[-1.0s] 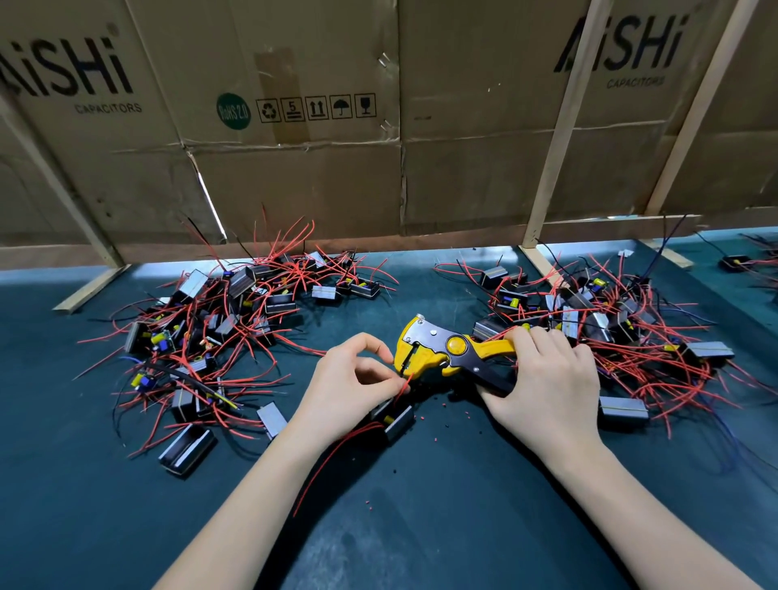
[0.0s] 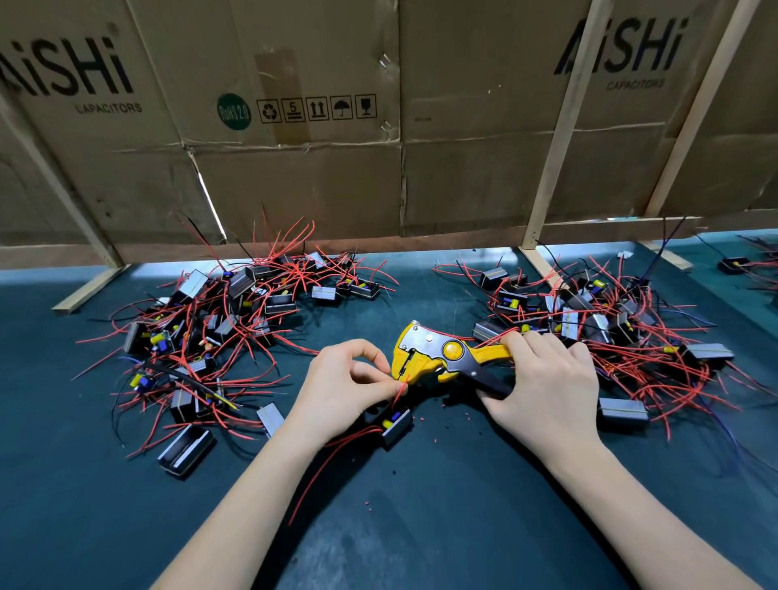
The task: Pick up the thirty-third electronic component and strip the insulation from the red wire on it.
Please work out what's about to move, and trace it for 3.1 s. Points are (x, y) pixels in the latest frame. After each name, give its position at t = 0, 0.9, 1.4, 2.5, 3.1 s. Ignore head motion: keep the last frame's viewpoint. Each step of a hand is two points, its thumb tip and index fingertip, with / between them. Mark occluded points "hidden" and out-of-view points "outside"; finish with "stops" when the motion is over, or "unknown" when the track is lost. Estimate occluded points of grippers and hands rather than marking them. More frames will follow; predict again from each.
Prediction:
small black electronic component with red wires: (394, 426) (389, 435) (387, 421) (623, 365) (623, 365)
left hand: (404, 389)/(384, 378) (397, 396)/(393, 389) (411, 443)/(387, 420) (545, 405)/(553, 401) (331, 360)/(325, 373)
right hand: (478, 380)/(511, 358) (483, 372)/(519, 353) (481, 389)/(513, 354) (455, 392)/(484, 354) (459, 377)/(499, 359)

